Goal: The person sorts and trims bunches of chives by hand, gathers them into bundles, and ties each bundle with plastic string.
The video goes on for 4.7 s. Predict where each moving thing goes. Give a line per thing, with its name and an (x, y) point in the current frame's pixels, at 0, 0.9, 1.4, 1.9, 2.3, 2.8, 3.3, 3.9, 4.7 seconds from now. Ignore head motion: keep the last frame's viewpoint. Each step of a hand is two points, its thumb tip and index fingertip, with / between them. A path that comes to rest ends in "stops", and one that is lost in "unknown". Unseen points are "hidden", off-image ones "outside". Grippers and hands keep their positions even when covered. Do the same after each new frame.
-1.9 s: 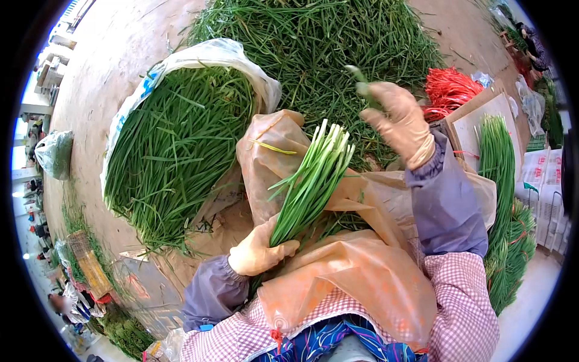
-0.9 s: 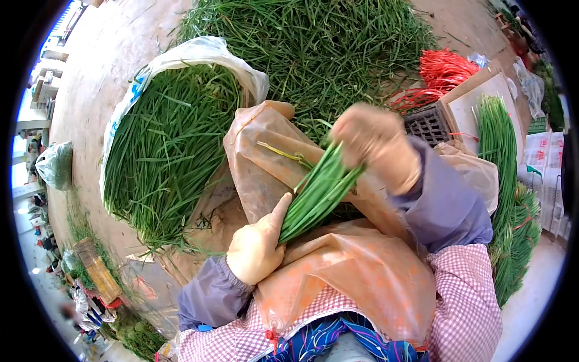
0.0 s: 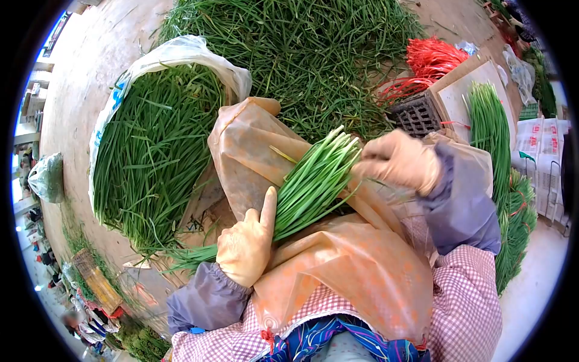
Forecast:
small handful of chives: (306, 188) (296, 173) (304, 132) (363, 81) (320, 112) (320, 136) (302, 140) (376, 100) (501, 127)
left hand: (260, 233)/(266, 189) (261, 234)/(261, 188) (308, 205)/(313, 187) (346, 169)/(346, 112) (288, 52)/(298, 31) (269, 57)/(286, 49) (176, 66)/(185, 58) (358, 35)/(366, 21) (481, 112)/(473, 112)
right hand: (356, 162)/(366, 163) (370, 147)/(368, 123) (298, 204)/(283, 139) (339, 137)/(337, 110) (320, 175)/(306, 134) (337, 59)/(331, 73) (368, 169)/(346, 142) (359, 152)/(404, 66) (490, 135)/(512, 119)

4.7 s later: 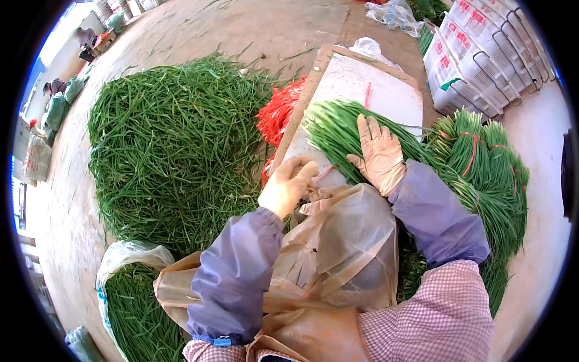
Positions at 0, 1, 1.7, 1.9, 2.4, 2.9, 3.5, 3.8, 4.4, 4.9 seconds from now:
left hand: (310, 164)/(312, 163) (323, 132)/(312, 118) (274, 114)/(276, 119) (290, 122)/(282, 130) (323, 129)/(317, 129) (315, 130)/(309, 129) (307, 165)/(304, 159) (309, 130)/(307, 121) (315, 134)/(309, 128) (187, 149)/(183, 145)
right hand: (356, 156)/(366, 114) (344, 163)/(354, 112) (344, 161)/(355, 110) unknown

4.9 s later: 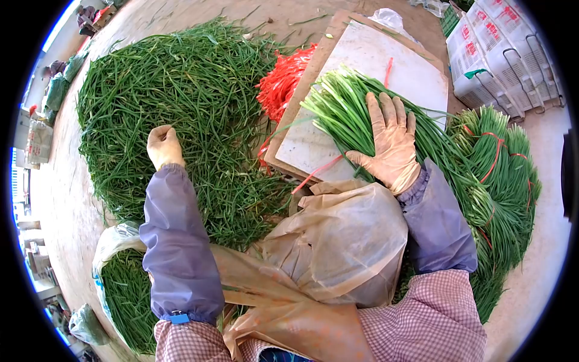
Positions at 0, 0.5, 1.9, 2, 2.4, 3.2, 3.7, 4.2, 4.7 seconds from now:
large bundle of chives: (396, 134) (396, 134) (396, 134) (396, 134) (396, 134) (399, 145) (397, 150) (394, 152) (394, 154)
red plastic string: (323, 168) (323, 168) (342, 159) (347, 161) (339, 164) (398, 167) (399, 101) (394, 108) (400, 115)
left hand: (174, 128)/(170, 123) (262, 124)/(259, 115) (339, 168)/(341, 159) (334, 168)/(338, 161) (323, 175)/(323, 174) (372, 164)/(374, 159) (378, 123)/(375, 120) (378, 122)/(374, 123) (381, 126)/(375, 123)
right hand: (352, 156)/(373, 94) (353, 156)/(372, 93) (346, 160)/(346, 150) (376, 109)/(374, 105) (386, 84)/(392, 85) (390, 100)/(388, 95) (389, 106)/(384, 101) (385, 113)/(379, 108) (382, 115)/(379, 117)

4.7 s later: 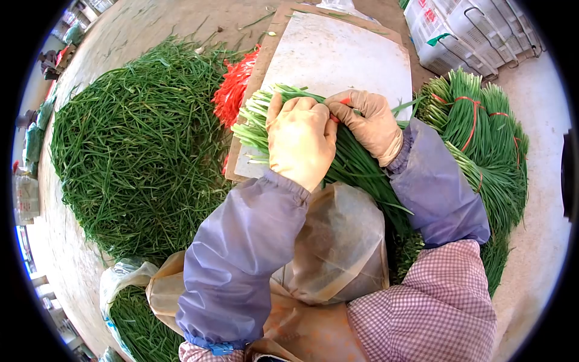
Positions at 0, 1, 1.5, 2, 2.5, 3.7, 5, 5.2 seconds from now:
large bundle of chives: (346, 149) (335, 141) (338, 146) (354, 149) (358, 152) (356, 152) (369, 115) (373, 121)
red plastic string: (340, 107) (335, 138) (339, 146) (337, 147) (337, 149) (342, 158) (345, 131) (347, 130)
left hand: (331, 120)/(324, 117) (239, 77)/(250, 64) (253, 87)/(255, 85) (217, 123)/(241, 91) (258, 89)/(261, 78) (302, 117)/(291, 113) (328, 126)/(319, 93) (333, 138)/(327, 89)
right hand: (331, 108)/(329, 109) (344, 116)/(342, 122) (341, 127)/(338, 133) (339, 147)/(341, 150) (337, 155)/(339, 153) (333, 151)/(336, 144) (355, 187)/(351, 199) (347, 189)/(344, 200)

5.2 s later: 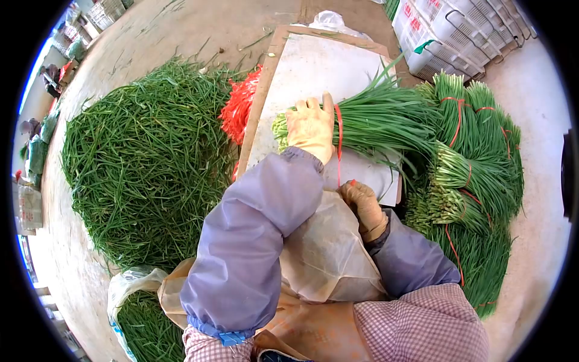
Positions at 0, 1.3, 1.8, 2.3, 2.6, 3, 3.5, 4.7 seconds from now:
large bundle of chives: (362, 125) (325, 88) (321, 124) (329, 114) (334, 115) (332, 118) (347, 109) (343, 112)
red plastic string: (340, 134) hidden (302, 131) (308, 133) (311, 136) (310, 164) (329, 150) (316, 163)
left hand: (329, 142)/(321, 101) (316, 178)/(268, 105) (295, 164)/(288, 109) (296, 164)/(280, 113) (308, 178)/(292, 113) (296, 149)/(282, 120) (307, 152)/(302, 115) (311, 154)/(296, 108)
right hand: (344, 185)/(342, 194) (313, 153)/(307, 146) (316, 147)/(317, 160) (319, 153)/(322, 152) (320, 153)/(321, 150) (334, 166)/(335, 185) (342, 142)/(338, 165) (388, 134)/(388, 132)

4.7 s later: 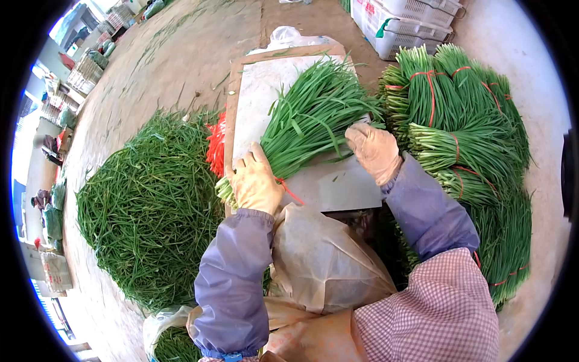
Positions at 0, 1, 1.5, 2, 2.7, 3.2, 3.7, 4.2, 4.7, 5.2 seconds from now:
large bundle of chives: (299, 131) (314, 136) (234, 182) (156, 266) hidden (474, 136) (438, 114) hidden hidden hidden
red plastic string: (286, 187) (248, 214) (226, 228) (139, 329) hidden (448, 135) hidden hidden hidden hidden
red plastic string: hidden hidden hidden hidden hidden hidden hidden hidden (195, 206) (270, 127)
left hand: (280, 180)/(253, 143) (273, 185)/(257, 151) (192, 218)/(188, 174) (93, 291)/(87, 271) unknown
right hand: (348, 139)/(348, 137) (277, 194)/(259, 166) (293, 164)/(283, 132) (292, 220)/(289, 174) unknown

